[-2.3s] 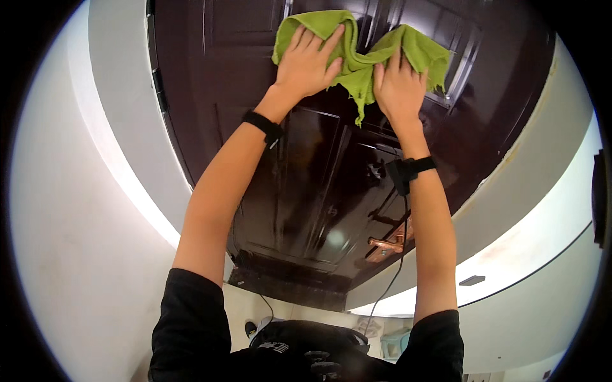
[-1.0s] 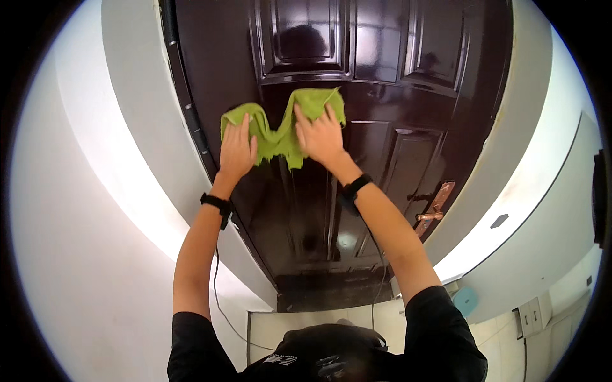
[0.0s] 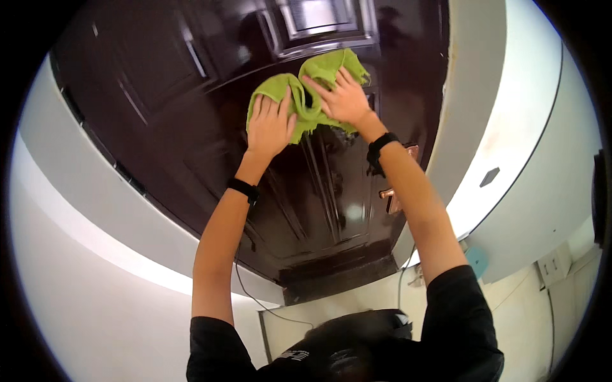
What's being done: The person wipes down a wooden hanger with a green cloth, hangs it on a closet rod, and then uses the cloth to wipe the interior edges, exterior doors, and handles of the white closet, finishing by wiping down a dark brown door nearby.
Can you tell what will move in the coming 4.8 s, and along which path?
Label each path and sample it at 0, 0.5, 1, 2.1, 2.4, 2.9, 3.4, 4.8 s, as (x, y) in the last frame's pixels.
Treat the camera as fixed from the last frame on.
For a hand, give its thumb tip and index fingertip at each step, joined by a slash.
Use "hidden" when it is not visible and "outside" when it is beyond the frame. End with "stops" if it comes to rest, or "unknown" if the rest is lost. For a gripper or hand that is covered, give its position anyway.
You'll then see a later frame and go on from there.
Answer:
green cloth: (308, 100) (370, 79) (368, 95) (389, 141) (365, 114) (300, 118) (257, 132) (183, 134)
left hand: (294, 112)/(287, 86) (341, 93)/(336, 69) (348, 108)/(349, 85) (364, 151)/(362, 131) (326, 120)/(326, 114) (242, 107)/(248, 116) (207, 132)/(209, 128) (160, 148)/(133, 148)
right hand: (319, 90)/(303, 70) (381, 56)/(386, 35) (385, 91)/(373, 75) (403, 127)/(408, 106) (368, 88)/(369, 66) (306, 89)/(304, 65) (261, 97)/(254, 73) (195, 116)/(190, 87)

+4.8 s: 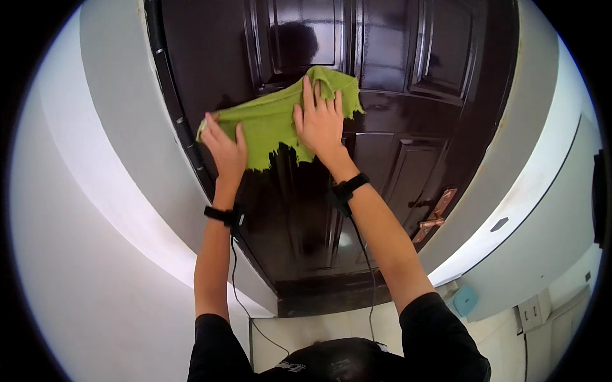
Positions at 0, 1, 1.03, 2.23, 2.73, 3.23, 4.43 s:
green cloth: (277, 118) (363, 122) (369, 118) (446, 155) (454, 156) (435, 187) (352, 182)
left hand: (238, 124)/(209, 111) (352, 125)/(349, 96) (358, 123)/(354, 94) (412, 117)/(414, 126) (441, 139)/(442, 125) (423, 192)/(428, 175) (333, 184)/(333, 160)
right hand: (297, 106)/(307, 76) (373, 122)/(380, 95) (381, 117)/(390, 91) (451, 148)/(460, 134) (457, 148)/(467, 133) (439, 181)/(446, 164) (360, 174)/(362, 154)

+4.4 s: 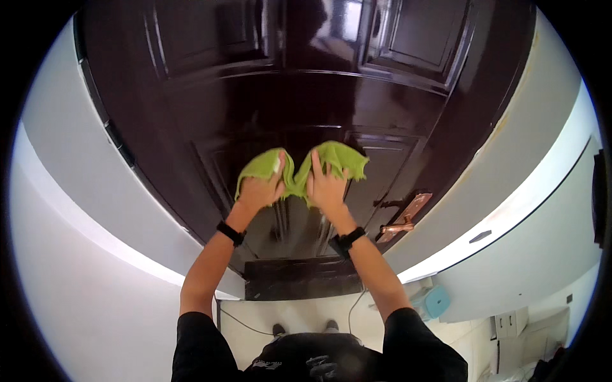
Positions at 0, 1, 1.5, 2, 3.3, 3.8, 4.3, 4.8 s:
green cloth: (298, 177) (218, 199) (218, 126) (270, 205) (402, 169) (403, 172) (391, 184) (315, 157)
left hand: (279, 178)/(279, 150) (205, 202)/(197, 181) (204, 116)/(182, 93) (256, 211)/(258, 190) (376, 176)/(383, 149) (388, 179)/(397, 157) (368, 183)/(370, 159) (283, 146)/(271, 117)
right hand: (309, 168)/(310, 146) (225, 202)/(219, 189) (229, 115)/(233, 83) (279, 201)/(276, 183) (424, 161)/(439, 146) (424, 173)/(437, 155) (405, 183)/(420, 165) (332, 159)/(348, 135)

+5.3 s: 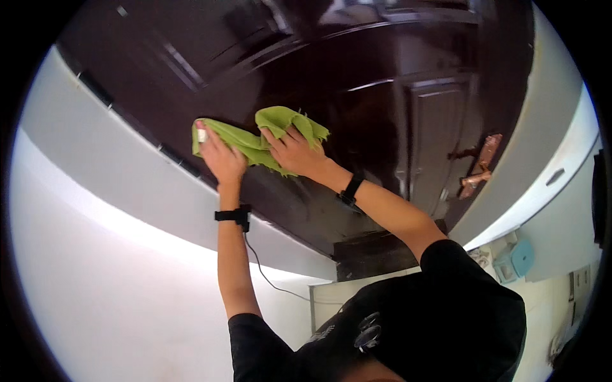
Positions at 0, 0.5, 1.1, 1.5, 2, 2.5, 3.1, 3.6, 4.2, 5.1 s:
green cloth: (258, 143) (275, 183) (301, 192) (363, 126) (386, 161) (405, 163) (406, 191) (401, 206) (397, 202) (335, 208)
left hand: (232, 141)/(209, 122) (258, 177)/(244, 164) (289, 193)/(285, 175) (322, 112)/(300, 87) (353, 160)/(342, 137) (380, 154)/(356, 137) (388, 188)/(381, 178) (387, 206)/(383, 199) (379, 200)/(375, 194) (314, 212)/(296, 210)
right hand: (276, 146)/(262, 128) (289, 187)/(280, 179) (316, 192)/(311, 185) (379, 102)/(372, 74) (410, 162)/(411, 142) (424, 169)/(426, 152) (424, 174)/(426, 162) (414, 194)/(420, 184) (410, 194)/(415, 182) (351, 198)/(346, 189)

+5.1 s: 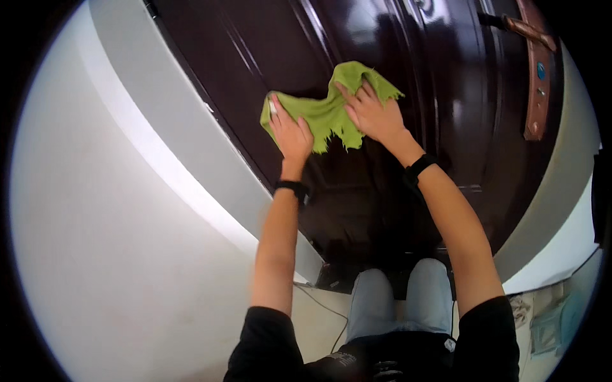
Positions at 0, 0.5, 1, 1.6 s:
green cloth: (327, 111) (406, 115) (483, 88) (464, 110)
left hand: (302, 117)/(274, 95) (385, 115)/(371, 79) (482, 64)/(478, 23) (435, 66)/(428, 26)
right hand: (352, 104)/(343, 81) (427, 110)/(422, 94) (490, 55)/(501, 30) (491, 82)/(497, 57)

